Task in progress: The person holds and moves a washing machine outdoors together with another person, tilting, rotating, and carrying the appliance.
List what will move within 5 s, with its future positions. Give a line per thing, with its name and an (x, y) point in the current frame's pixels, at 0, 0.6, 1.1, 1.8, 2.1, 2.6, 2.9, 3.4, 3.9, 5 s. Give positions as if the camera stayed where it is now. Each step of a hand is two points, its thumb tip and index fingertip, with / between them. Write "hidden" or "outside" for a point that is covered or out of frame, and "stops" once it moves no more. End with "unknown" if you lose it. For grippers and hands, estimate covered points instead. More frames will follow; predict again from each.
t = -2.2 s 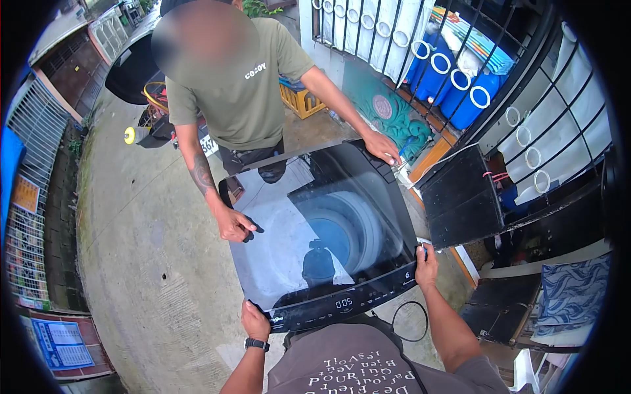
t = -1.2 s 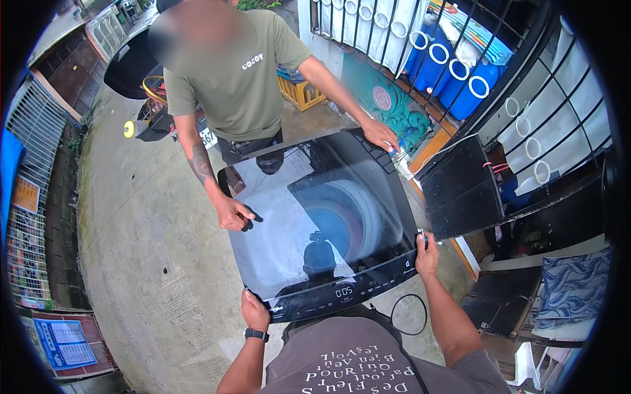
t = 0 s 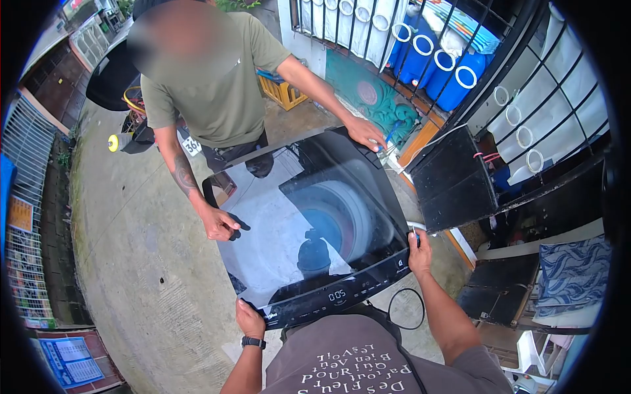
left hand: (241, 301)/(245, 298) (241, 301)/(247, 301) (241, 300)/(247, 301) (243, 301)/(244, 295) (242, 300)/(244, 295) (244, 300)/(245, 294) (244, 299)/(247, 294) (243, 300)/(245, 294) (238, 299)/(247, 294) (230, 285)/(238, 285)

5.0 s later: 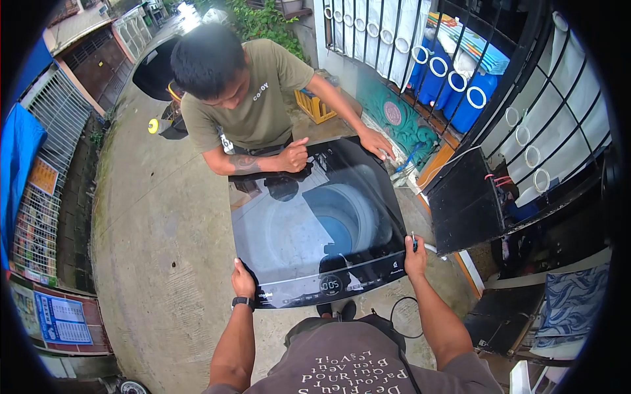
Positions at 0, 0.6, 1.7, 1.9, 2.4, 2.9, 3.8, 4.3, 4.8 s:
left hand: (235, 259)/(242, 264) (236, 258)/(243, 264) (236, 258)/(244, 266) (236, 258)/(242, 265) (243, 306)/(235, 305) (354, 361)/(356, 362) (243, 305)/(250, 307) stops

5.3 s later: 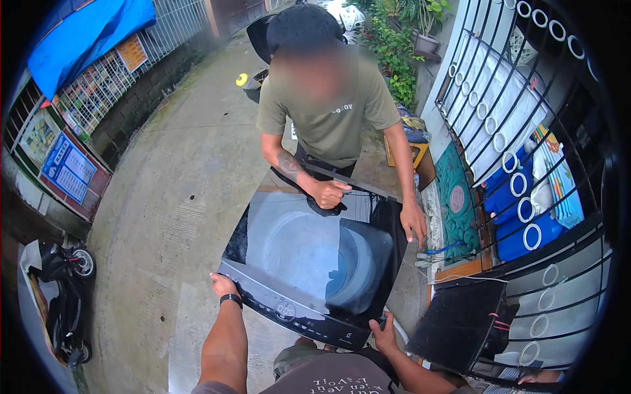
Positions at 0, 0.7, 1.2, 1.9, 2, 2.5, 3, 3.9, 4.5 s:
black top-load washing machine: (314, 256) (316, 254) (306, 248) (304, 247) (309, 249) (311, 250) (310, 249) (314, 252) (309, 248)
left hand: (210, 271)/(217, 277) (211, 271)/(220, 275) (208, 252)/(216, 252) (227, 247)/(241, 248) (234, 252)/(245, 254) (250, 238)/(259, 241) (251, 237)/(263, 250) (253, 235)/(267, 248) (251, 231)/(264, 245)
right hand: (369, 322)/(382, 314) (369, 320)/(382, 312) (399, 289)/(401, 290) (406, 284)/(406, 286) (405, 284)/(406, 286) (405, 284)/(405, 290) (402, 282)/(398, 283) (404, 285)/(402, 288) (405, 284)/(403, 286)

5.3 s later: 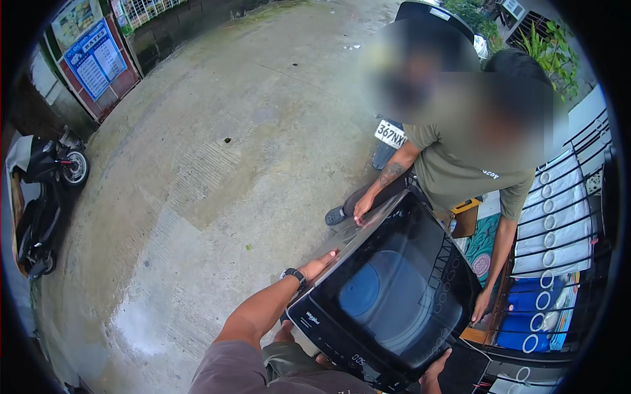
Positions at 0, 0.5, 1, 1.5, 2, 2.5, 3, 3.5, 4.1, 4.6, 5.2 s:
black top-load washing machine: (386, 292) (389, 292) (391, 293) (407, 306) (418, 314) (422, 317) (418, 319) (419, 320) (415, 320) (415, 318) (420, 317)
left hand: (335, 252)/(338, 252) (358, 228)/(361, 239) (357, 227)/(357, 243) (345, 259)/(322, 264) (361, 274)/(332, 275) (364, 275)/(332, 275) (357, 269)/(325, 266) (358, 270)/(323, 267) (357, 269)/(325, 268) (355, 266)/(320, 264) (359, 269)/(333, 264)
right hand: (451, 351)/(439, 347) (451, 351)/(442, 347) (449, 350)/(440, 347) (445, 348)/(448, 345) stops

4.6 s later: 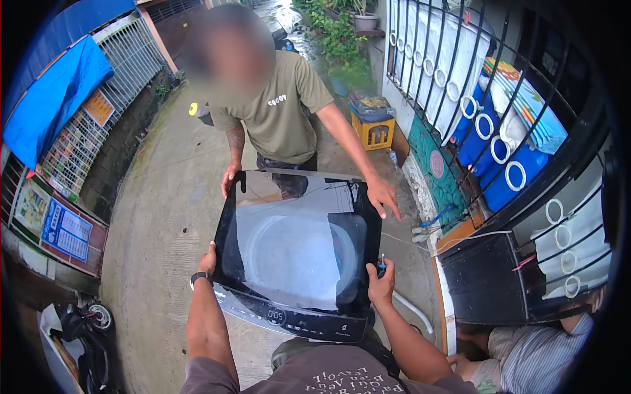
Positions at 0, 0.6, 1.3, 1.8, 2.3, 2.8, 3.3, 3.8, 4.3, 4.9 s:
small blue-handled screwdriver: (382, 267) (381, 267) (343, 276) (358, 271) (370, 267) (369, 267) (371, 266) (371, 267) (362, 278) (293, 312)
right hand: (368, 265)/(383, 260) (367, 266)/(384, 260) (338, 279)/(347, 255) (278, 329)/(262, 310) (364, 267)/(372, 258) (362, 266)/(372, 257) (361, 266)/(372, 257) (362, 267)/(373, 258) (359, 277)/(362, 266) (290, 321)/(286, 306)

